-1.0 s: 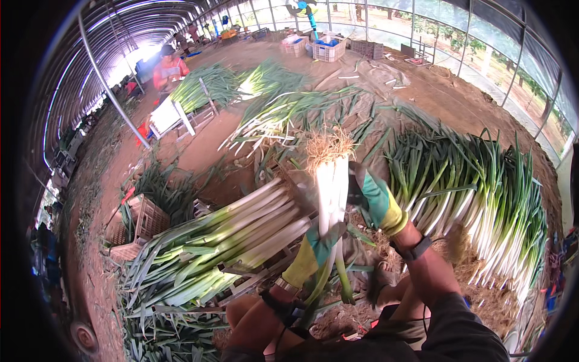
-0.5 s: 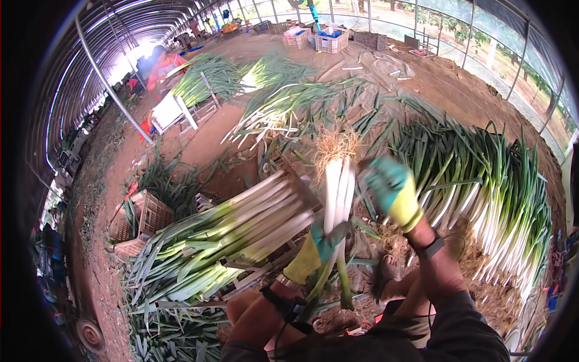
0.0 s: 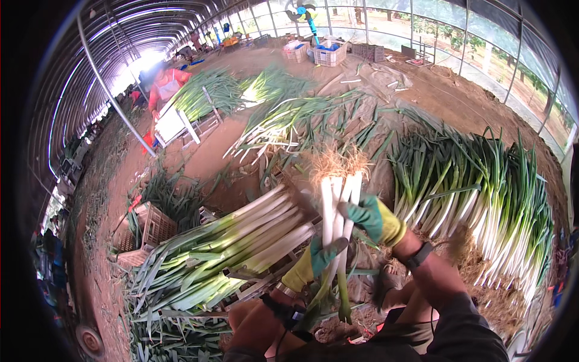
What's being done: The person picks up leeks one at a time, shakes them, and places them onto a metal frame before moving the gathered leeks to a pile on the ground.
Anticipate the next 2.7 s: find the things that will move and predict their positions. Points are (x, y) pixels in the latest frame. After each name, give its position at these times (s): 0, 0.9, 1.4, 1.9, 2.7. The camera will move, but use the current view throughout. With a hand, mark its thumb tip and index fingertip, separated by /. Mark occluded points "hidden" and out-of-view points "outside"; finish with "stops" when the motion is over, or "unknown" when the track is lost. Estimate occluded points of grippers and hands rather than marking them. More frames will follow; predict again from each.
bunch of white-stalked leeks with roots: (337, 231) (348, 235) (174, 264) hidden (240, 236)
left hand: (342, 239)/(345, 238) (365, 253)/(335, 230) (175, 261)/(181, 252) unknown
right hand: (340, 208)/(334, 200) (338, 209)/(336, 214) (353, 206)/(344, 191) (360, 196)/(354, 186) (324, 246)/(320, 227)

